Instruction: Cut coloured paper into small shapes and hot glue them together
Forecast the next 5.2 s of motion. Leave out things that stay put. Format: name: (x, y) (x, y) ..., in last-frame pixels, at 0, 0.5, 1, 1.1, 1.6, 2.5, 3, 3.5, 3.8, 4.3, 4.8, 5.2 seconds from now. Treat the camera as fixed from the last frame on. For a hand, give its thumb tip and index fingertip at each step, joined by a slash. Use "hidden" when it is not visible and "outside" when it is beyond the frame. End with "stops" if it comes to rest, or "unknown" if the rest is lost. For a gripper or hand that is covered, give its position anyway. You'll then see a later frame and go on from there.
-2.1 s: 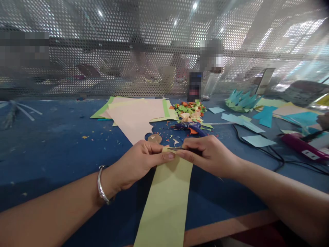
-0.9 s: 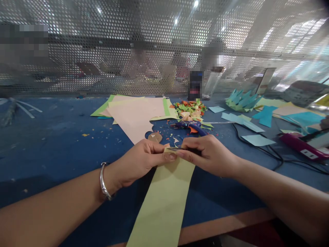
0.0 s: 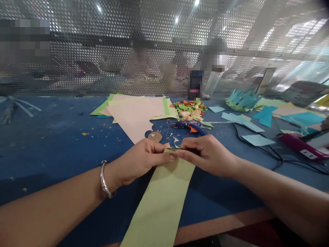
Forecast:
long yellow-green paper sheet: (160, 200) (158, 197) (145, 198) (131, 194) (102, 169) (103, 155) stops
small dark-handled snips: (177, 149) (176, 148) (177, 148) (181, 147) (189, 137) (187, 143) (186, 143) (183, 145) stops
thin yellow-green paper strip: hidden hidden hidden hidden hidden hidden hidden (165, 126) (162, 126) (171, 145) (174, 165) (173, 159)
left hand: (181, 161)/(181, 166) (182, 158)/(180, 166) (178, 156)/(176, 162) (170, 147)/(168, 153) (130, 121)/(130, 112) (162, 147)/(160, 152) (164, 150)/(161, 150) (162, 131)/(159, 138) (161, 131)/(158, 129) (179, 143)/(172, 142) (177, 144)/(177, 158) (177, 145)/(181, 157)
right hand: (176, 152)/(190, 159) (176, 152)/(191, 159) (177, 147)/(193, 155) (179, 142)/(194, 151) (179, 139)/(192, 145) (184, 146)/(185, 142) (184, 145)/(185, 141) (181, 147)/(182, 143) (182, 145)/(182, 142) (182, 152)/(174, 148) (181, 157)/(175, 159) (179, 159)/(174, 160)

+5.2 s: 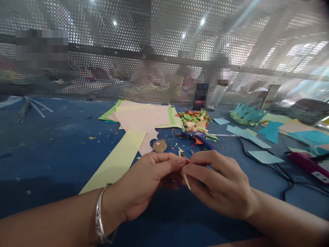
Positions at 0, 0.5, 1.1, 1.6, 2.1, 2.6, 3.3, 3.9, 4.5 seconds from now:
thin yellow-green paper strip: (184, 173) (179, 158) (180, 161) (183, 169) (179, 168) (178, 166) (177, 159) stops
left hand: (189, 160)/(192, 172) (188, 160)/(189, 173) (191, 168)/(190, 178) (190, 170)/(190, 179) (185, 160)/(184, 170) (184, 160)/(183, 163) (185, 166)/(185, 171) (186, 169)/(185, 173) (188, 172)/(187, 178)
right hand: (189, 173)/(186, 174) (186, 164)/(184, 165) (181, 165)/(181, 160) (182, 162)/(183, 164) (186, 158)/(186, 156) (184, 175)/(176, 173) (181, 164)/(178, 163) (179, 165)/(179, 158) (181, 162)/(181, 156)

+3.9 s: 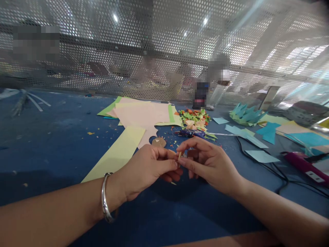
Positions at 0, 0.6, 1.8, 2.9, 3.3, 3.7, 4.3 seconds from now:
thin yellow-green paper strip: (179, 157) (178, 156) (180, 158) (181, 146) (178, 145) (178, 147) (182, 147)
left hand: (185, 164)/(183, 169) (186, 167)/(186, 173) (188, 166)/(184, 178) (184, 152)/(182, 159) (185, 148)/(181, 156) (185, 150)/(179, 158) (186, 152)/(183, 160)
right hand: (178, 160)/(178, 154) (179, 157)/(180, 151) (182, 155)/(182, 158) (181, 156)/(186, 155) (183, 153)/(182, 155) (181, 157)/(182, 158) (187, 160)/(188, 157)

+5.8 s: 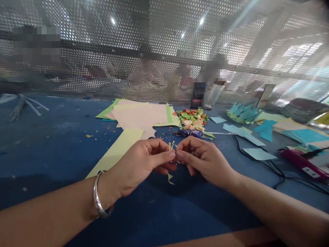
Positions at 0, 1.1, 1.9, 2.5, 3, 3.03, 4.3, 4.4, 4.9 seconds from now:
left hand: (181, 152)/(175, 157) (183, 154)/(177, 165) (181, 151)/(175, 156) (182, 154)/(174, 160) (179, 155)/(173, 164) (178, 153)/(172, 162) (180, 160)/(183, 162) (180, 161)/(182, 164) (181, 154)/(177, 137)
right hand: (175, 153)/(177, 155) (177, 157)/(181, 164) (177, 152)/(181, 158) (174, 158)/(178, 160) (175, 161)/(180, 168) (175, 160)/(180, 168) (175, 163)/(177, 170) (175, 164)/(177, 171) (176, 155)/(174, 157)

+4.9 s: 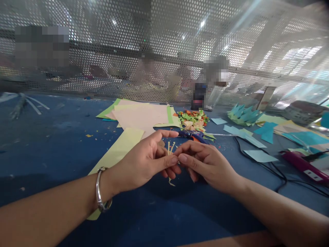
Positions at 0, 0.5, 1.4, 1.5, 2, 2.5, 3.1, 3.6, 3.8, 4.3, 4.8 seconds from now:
thin yellow-green paper strip: (170, 150) (176, 162) (177, 157) (176, 157) (175, 157) (175, 156) (175, 158) (176, 160) (176, 160) (176, 159) (167, 143)
left hand: (183, 155)/(179, 137) (189, 173)/(185, 144) (182, 157)/(173, 155) (182, 157)/(173, 155) (181, 154)/(171, 153) (179, 154)/(171, 148) (181, 160)/(175, 146) (179, 157)/(173, 146) (182, 160)/(172, 147) (180, 162)/(172, 150) (171, 148)/(168, 143)
right hand: (178, 155)/(175, 158) (176, 160)/(176, 165) (177, 154)/(177, 158) (178, 154)/(176, 158) (176, 155)/(175, 155) (177, 157)/(179, 158) (175, 160)/(179, 158) (177, 158)/(182, 154) (177, 157)/(182, 155) (177, 156)/(183, 154) (195, 137)/(195, 136)

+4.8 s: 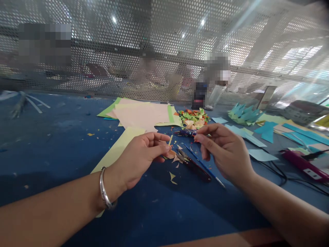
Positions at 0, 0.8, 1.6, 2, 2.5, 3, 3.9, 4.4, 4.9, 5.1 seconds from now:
thin yellow-green paper strip: (170, 141) (166, 139) (173, 152) (174, 160) (174, 162) (176, 163) (172, 168) (170, 163) (165, 161) (165, 160)
left hand: (174, 145)/(171, 141) (171, 145)/(170, 142) (179, 156)/(176, 150) (181, 149)/(180, 153) (184, 156)/(183, 156) (184, 153)/(182, 157) (182, 156)/(180, 168) (180, 152)/(180, 162) (176, 150)/(173, 163) (175, 149)/(172, 161)
right hand: (198, 136)/(198, 134) (200, 160)/(202, 164) (190, 158)/(192, 161) (192, 160)/(193, 163) (194, 160)/(192, 163) (191, 161)/(188, 164) (193, 165)/(189, 168) (188, 163)/(186, 166) (185, 161)/(185, 166) (184, 158)/(184, 162)

